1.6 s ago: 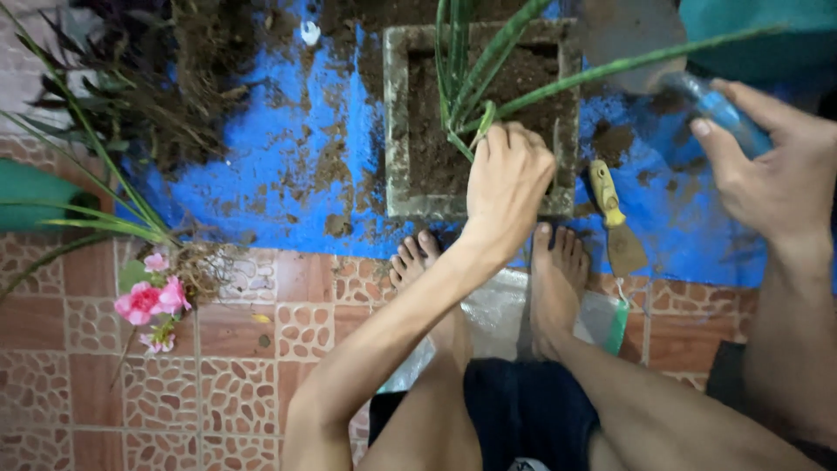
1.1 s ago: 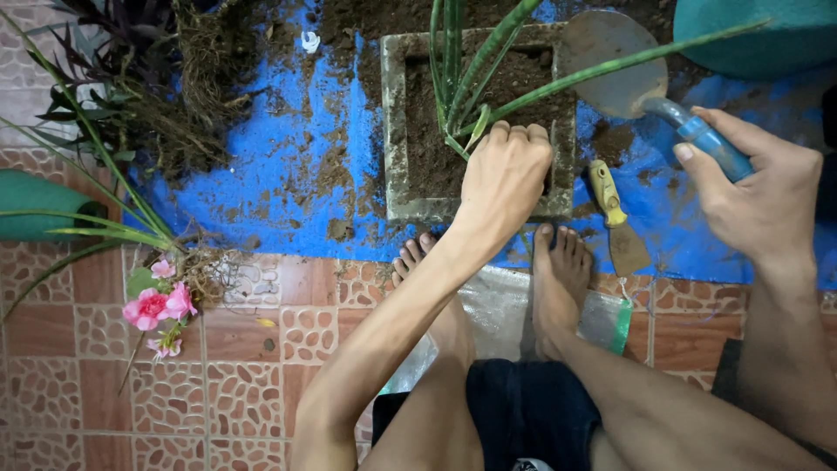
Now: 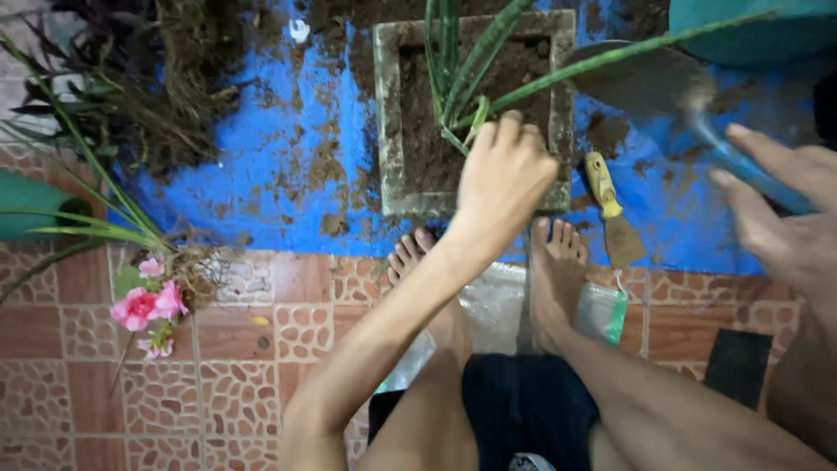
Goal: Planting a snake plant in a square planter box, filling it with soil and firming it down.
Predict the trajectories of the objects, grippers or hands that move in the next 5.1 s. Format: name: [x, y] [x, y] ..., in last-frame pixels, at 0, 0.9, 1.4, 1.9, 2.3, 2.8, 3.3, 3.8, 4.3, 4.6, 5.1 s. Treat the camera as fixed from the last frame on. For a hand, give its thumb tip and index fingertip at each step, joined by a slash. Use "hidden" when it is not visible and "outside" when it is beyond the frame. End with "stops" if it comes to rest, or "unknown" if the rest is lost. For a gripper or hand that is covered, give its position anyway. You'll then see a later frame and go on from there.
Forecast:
garden trowel with blue handle: [693, 105] [656, 158] [640, 152] [586, 165] [638, 144] [637, 98] [645, 63] [726, 66] outside outside [624, 5]
left hand: [526, 160]/[526, 161] [442, 175]/[437, 172] [391, 163]/[397, 149] [506, 248]/[492, 191] [463, 223]/[435, 169] [467, 181]/[451, 67] [455, 178]/[439, 71] [433, 148]/[413, 46] [372, 110]/[367, 83] [355, 97]/[355, 72] [345, 39]/outside
right hand: [714, 178]/[727, 132] [670, 204]/[679, 174] [650, 193]/[664, 168] [605, 202]/[613, 166] [667, 172]/[673, 149] [672, 125]/[686, 87] [707, 98]/[728, 66] [811, 92]/[795, 76] [553, 9]/outside outside outside

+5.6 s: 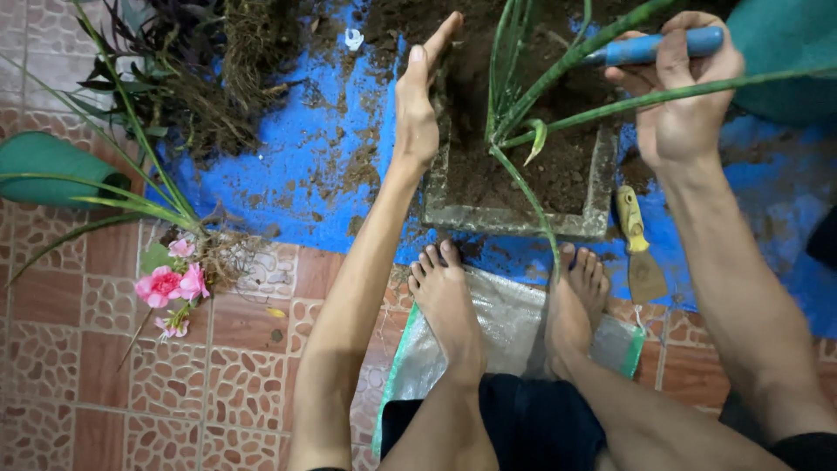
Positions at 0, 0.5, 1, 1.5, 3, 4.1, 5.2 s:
garden trowel with blue handle: [588, 58] [638, 67] [660, 100] [718, 101] hidden [646, 103] [646, 103]
left hand: [419, 55]/[456, 20] [474, 81]/[491, 45] [491, 191]/[481, 141] [535, 273]/[551, 207] [482, 113]/[504, 73] [499, 204]/[482, 111] [504, 242]/[477, 121]
right hand: [673, 37]/[674, 32] [749, 56]/[760, 50] [758, 114]/[769, 104] [806, 134]/[796, 124] [599, 101]/[603, 39] [538, 184]/[537, 122] [550, 180]/[532, 131]

